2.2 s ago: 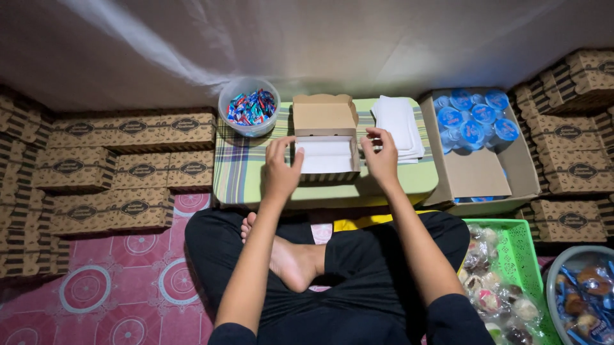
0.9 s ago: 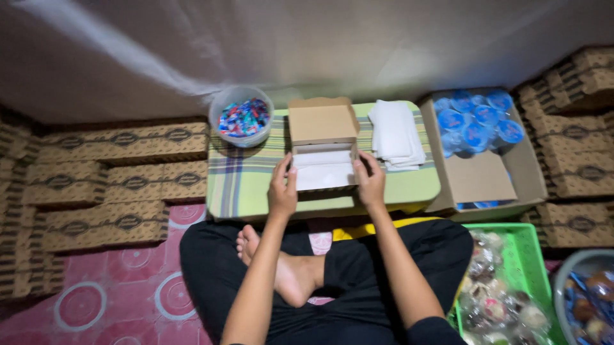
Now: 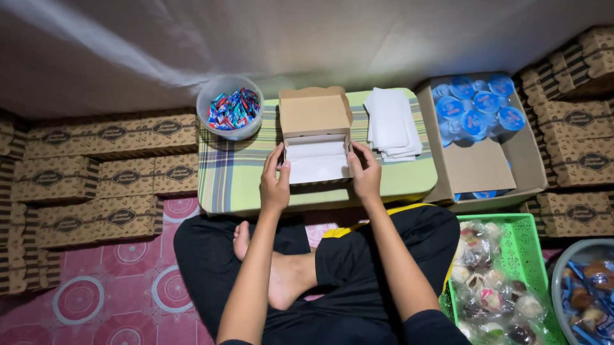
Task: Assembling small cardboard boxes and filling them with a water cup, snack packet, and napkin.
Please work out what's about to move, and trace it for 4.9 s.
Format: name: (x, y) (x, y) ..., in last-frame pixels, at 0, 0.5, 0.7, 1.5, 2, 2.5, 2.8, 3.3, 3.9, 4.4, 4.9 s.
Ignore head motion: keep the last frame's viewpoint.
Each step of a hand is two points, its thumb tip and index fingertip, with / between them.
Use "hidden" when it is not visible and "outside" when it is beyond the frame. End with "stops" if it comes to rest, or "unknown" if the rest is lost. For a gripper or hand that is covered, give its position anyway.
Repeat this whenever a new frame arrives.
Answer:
water cup with blue lid: (511, 120) (511, 120) (511, 120) (511, 120) (511, 120) (511, 120) (503, 115) (508, 113) (508, 156) (399, 137) (331, 147)
right hand: (350, 152)/(351, 141) (352, 151)/(353, 141) (351, 152)/(352, 139) (389, 166)/(386, 158) (468, 159)/(472, 148) (481, 138)/(502, 117) (494, 133)/(516, 109) (498, 123)/(508, 112) (492, 166)/(524, 142) (387, 148)/(411, 130) (324, 159)/(338, 139)

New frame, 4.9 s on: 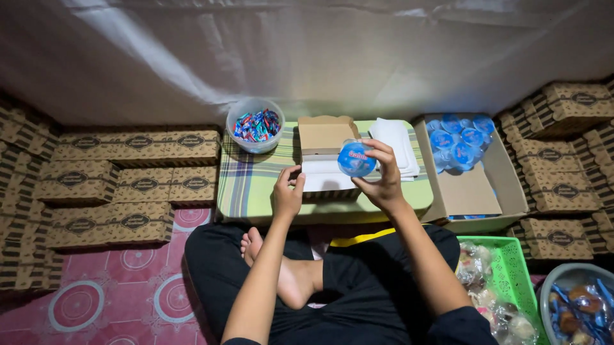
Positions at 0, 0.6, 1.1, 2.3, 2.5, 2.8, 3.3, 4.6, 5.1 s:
water cup with blue lid: (357, 160) (346, 160) (323, 172) (314, 177) stops
left hand: (304, 175)/(301, 169) (302, 176)/(301, 170) (303, 176)/(301, 169) (303, 177)/(301, 170) (304, 177)/(302, 169) (304, 176)/(302, 170) (304, 177)/(302, 170) (258, 133)/(253, 124) (254, 119)/(253, 120)
right hand: (349, 171)/(365, 153) (341, 170)/(351, 152) (323, 171)/(324, 157) (312, 169)/(308, 163) (314, 169)/(312, 159) (318, 169)/(315, 163) (343, 157)/(339, 151) (371, 177)/(374, 177) (371, 178)/(374, 177)

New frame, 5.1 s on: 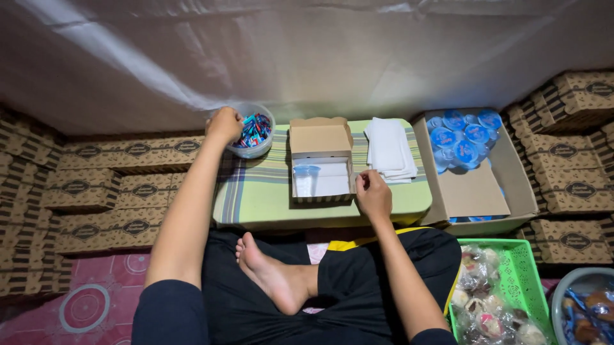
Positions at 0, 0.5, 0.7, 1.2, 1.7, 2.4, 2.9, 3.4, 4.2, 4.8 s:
small blue candy packet: hidden (261, 129) (268, 146) (280, 151) (283, 161) (300, 168) (312, 163) (298, 166) stops
left hand: (240, 123)/(241, 124) (251, 133)/(255, 124) (258, 156)/(260, 143) (279, 161)/(273, 154) (278, 164)/(276, 162) (295, 172)/(291, 168) (280, 182)/(281, 178) (285, 183)/(285, 181) (285, 183)/(286, 181) (293, 185)/(289, 176)
right hand: (359, 179)/(362, 178) (359, 178)/(361, 178) (359, 178)/(362, 177) (358, 180)/(361, 179) (358, 179)/(361, 178) (315, 175)/(309, 168) (321, 160)/(316, 159) (304, 156)/(305, 168) (315, 159)/(318, 161) (354, 179)/(351, 179)

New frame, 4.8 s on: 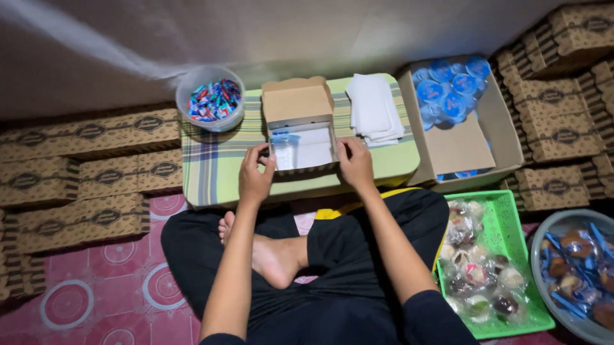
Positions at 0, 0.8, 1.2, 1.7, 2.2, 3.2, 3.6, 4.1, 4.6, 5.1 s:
thin clear straw: hidden hidden hidden hidden (433, 138) (410, 117) (320, 130) (293, 132) (296, 133) (304, 130)
right hand: (339, 144)/(336, 144) (366, 137)/(363, 136) (427, 118)/(421, 125) (412, 132)/(421, 123) (450, 127)/(454, 123) (424, 131)/(432, 134) (332, 136)/(332, 132) (313, 127)/(307, 130) (312, 130)/(309, 133) (341, 132)/(340, 129)

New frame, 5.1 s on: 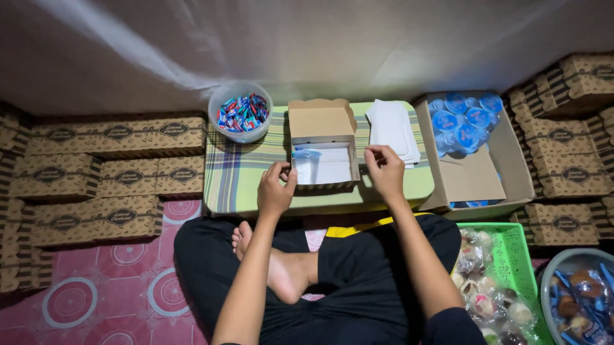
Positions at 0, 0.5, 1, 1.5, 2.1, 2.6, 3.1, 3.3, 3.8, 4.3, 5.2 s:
left hand: (295, 172)/(289, 168) (296, 171)/(291, 168) (297, 173)/(291, 169) (304, 173)/(294, 161) (318, 191)/(293, 147) (318, 192)/(300, 143) (312, 193)/(307, 150) (316, 192)/(302, 143) (319, 194)/(299, 153) (319, 193)/(302, 150) (323, 188)/(301, 159)
right hand: (366, 153)/(365, 150) (351, 158)/(348, 152) (339, 157)/(335, 155) (346, 176)/(357, 152) (337, 189)/(354, 151) (339, 190)/(355, 153) (337, 192)/(353, 155) (339, 192)/(356, 155) (498, 204)/(504, 195) (473, 268)/(477, 264) (502, 228)/(510, 225)

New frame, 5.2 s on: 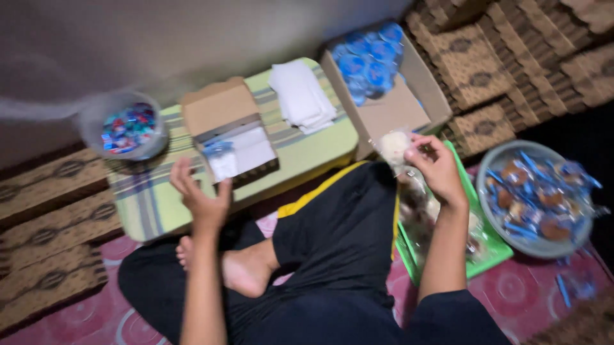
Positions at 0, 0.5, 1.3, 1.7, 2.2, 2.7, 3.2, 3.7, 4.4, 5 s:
white bun in clear wrapper: (394, 147) (254, 151) (239, 153) (248, 156) (249, 155) (235, 161) (231, 162) (237, 162) (238, 147) (236, 143)
left hand: (230, 180)/(188, 160) (240, 157)/(235, 147) (236, 164)/(227, 150) (236, 168)/(234, 160) (243, 174)/(208, 146) (257, 173)/(221, 146) (251, 171)/(219, 156) (255, 177)/(222, 154) (236, 181)/(223, 148) (228, 164)/(219, 133)
right hand: (402, 154)/(409, 148) (274, 154)/(275, 130) (242, 152)/(240, 131) (232, 183)/(229, 133) (238, 179)/(237, 132) (230, 172)/(230, 139) (217, 182)/(239, 135) (221, 182)/(228, 134) (230, 171)/(224, 128) (256, 150)/(228, 128)

